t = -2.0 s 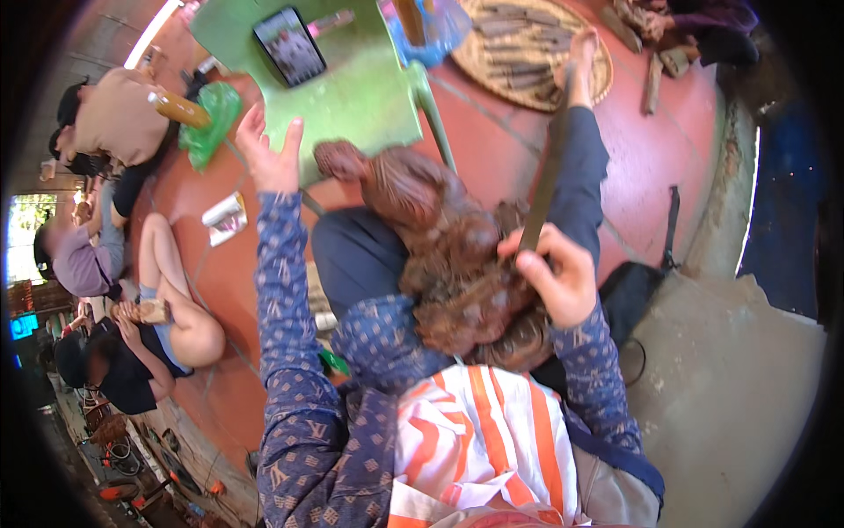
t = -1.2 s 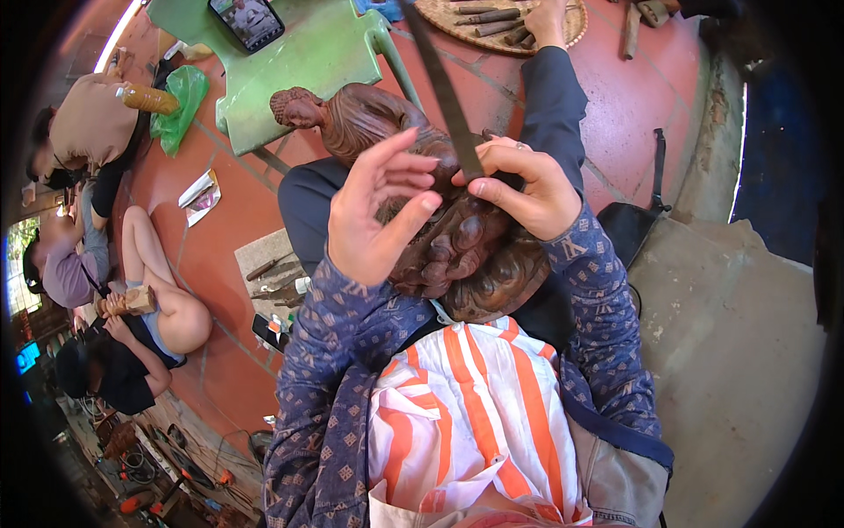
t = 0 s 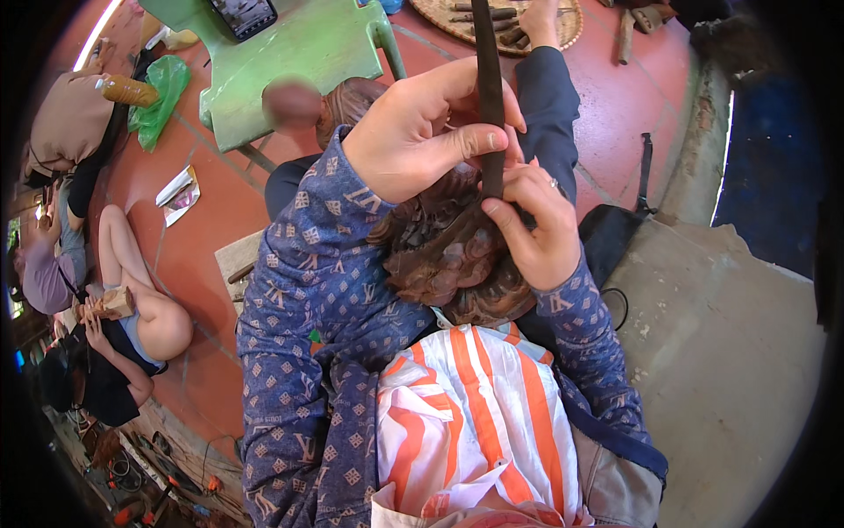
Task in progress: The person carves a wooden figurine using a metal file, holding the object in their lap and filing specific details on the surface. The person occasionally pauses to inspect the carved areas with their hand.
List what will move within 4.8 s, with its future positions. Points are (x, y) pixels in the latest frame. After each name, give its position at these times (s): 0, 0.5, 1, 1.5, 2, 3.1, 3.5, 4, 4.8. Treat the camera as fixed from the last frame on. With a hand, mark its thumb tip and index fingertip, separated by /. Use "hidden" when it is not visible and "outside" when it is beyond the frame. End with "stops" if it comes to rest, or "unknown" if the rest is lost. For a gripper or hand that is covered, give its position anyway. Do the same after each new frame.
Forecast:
long flat metal file: (488, 82) (385, 113) (363, 144) (373, 125) (393, 115) (390, 111) (404, 116) (410, 95) (420, 111)
left hand: (509, 141)/(515, 117) (409, 117)/(388, 86) (391, 142)/(355, 116) (405, 127)/(372, 100) (421, 114)/(387, 88) (414, 109)/(383, 88) (431, 118)/(400, 91) (440, 106)/(410, 79) (447, 114)/(420, 84)
right hand: (486, 208)/(496, 198) (476, 199)/(478, 187) (469, 203)/(473, 194) (470, 199)/(474, 189) (475, 199)/(482, 191) (470, 201)/(478, 193) (477, 207)/(482, 198) (478, 198)/(482, 193) (478, 206)/(484, 199)

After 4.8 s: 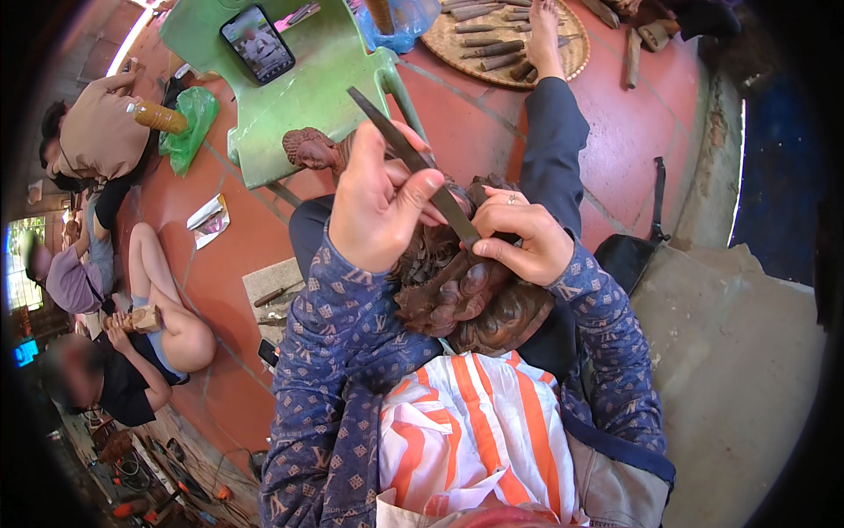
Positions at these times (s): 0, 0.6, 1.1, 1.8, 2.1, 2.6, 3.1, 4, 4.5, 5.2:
long flat metal file: (415, 162) (424, 159) (431, 136) (426, 157) (434, 147) (441, 130) (429, 151) (436, 136) (426, 136) (425, 143)
left hand: (434, 167)/(411, 139) (442, 165)/(420, 136) (454, 159)/(432, 121) (463, 200)/(448, 164) (466, 197)/(452, 158) (468, 187)/(457, 151) (467, 200)/(453, 161) (465, 185)/(454, 151) (460, 193)/(449, 161) (459, 208)/(450, 179)
right hand: (475, 246)/(480, 239) (477, 246)/(482, 242) (476, 234)/(483, 228) (476, 242)/(486, 230) (476, 239)/(488, 226) (471, 230)/(490, 222) (477, 247)/(487, 230) (470, 239)/(486, 227) (468, 242)/(479, 232) (467, 251)/(476, 240)

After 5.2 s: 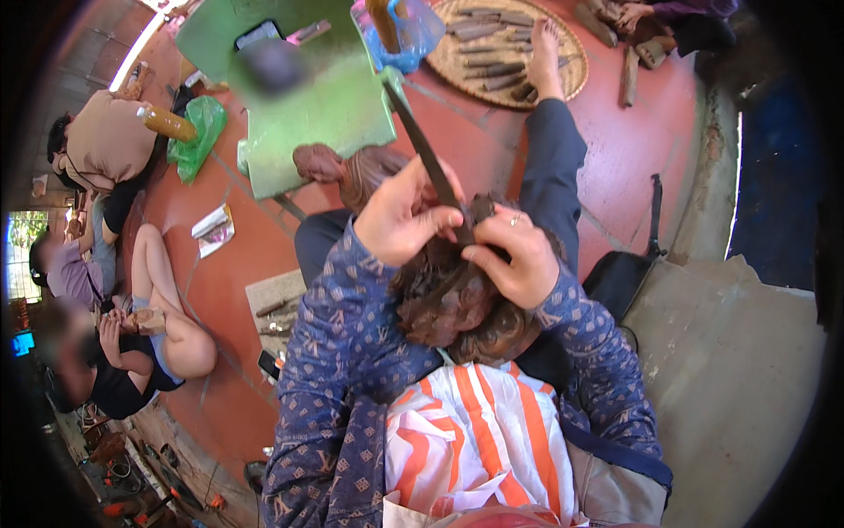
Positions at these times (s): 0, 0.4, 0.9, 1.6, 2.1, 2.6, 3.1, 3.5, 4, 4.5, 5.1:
long flat metal file: (430, 161) (432, 171) (417, 168) (425, 175) (428, 170) (432, 146) (395, 175) (387, 199) (388, 201) (379, 200) (388, 188)
left hand: (460, 222)/(453, 195) (460, 222)/(454, 195) (447, 219)/(442, 188) (454, 223)/(443, 192) (457, 222)/(452, 191) (468, 203)/(462, 167) (443, 219)/(427, 189) (436, 230)/(419, 201) (433, 227)/(411, 202) (429, 231)/(409, 205) (436, 219)/(417, 191)
right hand: (468, 264)/(476, 253) (467, 264)/(476, 253) (455, 260)/(464, 249) (463, 260)/(471, 250) (464, 263)/(474, 253) (475, 244)/(485, 234) (463, 260)/(471, 247) (466, 263)/(474, 250) (464, 266)/(472, 252) (459, 268)/(467, 254) (463, 258)/(471, 248)

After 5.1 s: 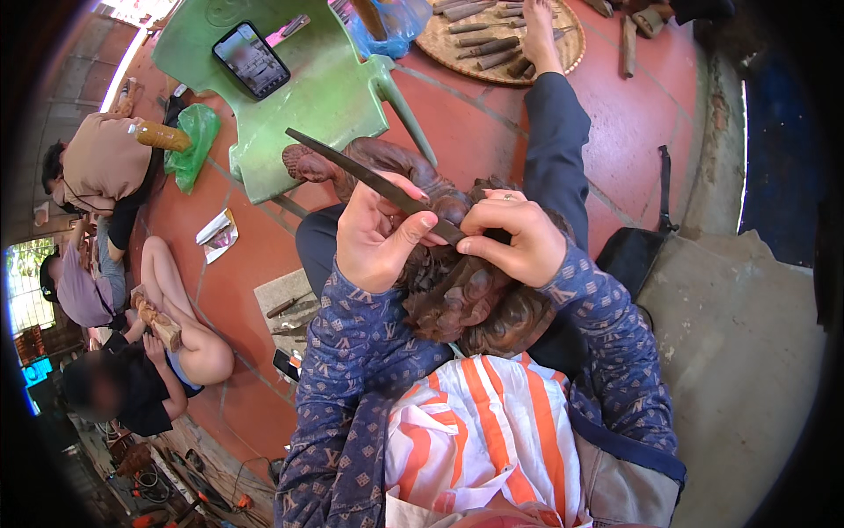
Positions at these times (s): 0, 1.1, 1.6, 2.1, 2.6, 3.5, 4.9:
long flat metal file: (378, 183) (375, 187) (388, 189) (550, 110) (592, 151) (643, 205) (405, 234)
carved brown wooden Buddha figurine: (439, 255) (443, 256) (445, 259) (455, 246) (463, 241) (476, 256) (472, 245)
left hand: (431, 213)/(408, 184) (421, 209)/(403, 188) (427, 213)/(411, 190) (381, 224)/(381, 211) (466, 270)/(421, 194) (482, 302)/(455, 206) (449, 224)/(444, 209)
right hand: (465, 251)/(472, 238) (465, 250)/(471, 240) (467, 254)/(473, 244) (553, 215)/(545, 211) (572, 202)/(560, 211) (607, 243)/(590, 251) (496, 274)/(493, 259)

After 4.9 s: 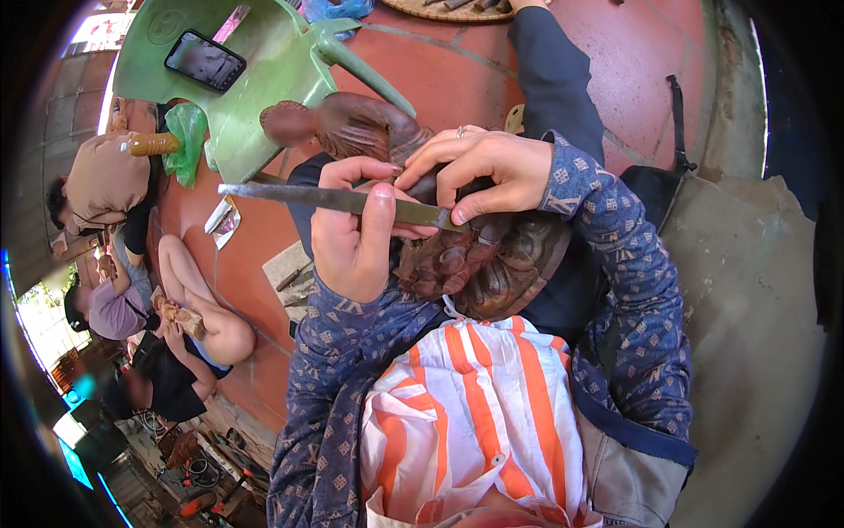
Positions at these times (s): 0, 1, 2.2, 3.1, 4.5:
long flat metal file: (343, 201) (331, 213) (324, 238) (318, 193) (344, 177)
left hand: (380, 183)/(381, 167) (377, 193)/(369, 167) (380, 212)/(369, 176) (371, 179)/(363, 150) (379, 163)/(375, 140)
right hand: (457, 230)/(457, 213) (447, 235)/(445, 219) (447, 238)/(447, 220) (442, 228)/(440, 216) (445, 213)/(444, 203)

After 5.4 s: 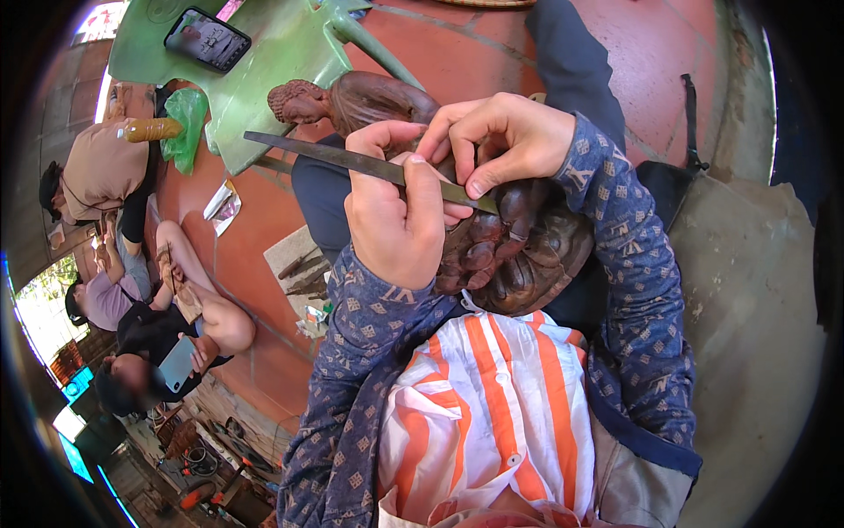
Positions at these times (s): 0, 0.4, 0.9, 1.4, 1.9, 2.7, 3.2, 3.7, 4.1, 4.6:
long flat metal file: (373, 166) (349, 175) (351, 178) (363, 168) (351, 169) (338, 208) (340, 213) (360, 215) (365, 217) (341, 223)
left hand: (412, 153)/(403, 131) (386, 157)/(380, 135) (394, 156)/(388, 132) (392, 155)/(386, 133) (390, 156)/(382, 130) (392, 177)/(378, 151) (392, 179)/(377, 154) (405, 185)/(412, 171) (418, 194)/(406, 162) (402, 198)/(390, 157)
right hand: (468, 196)/(463, 186) (443, 207)/(452, 189) (451, 202)/(458, 187) (443, 195)/(454, 184) (442, 200)/(450, 189) (446, 209)/(453, 196) (441, 211)/(448, 196) (457, 217)/(465, 201) (461, 219)/(471, 202) (445, 225)/(459, 201)

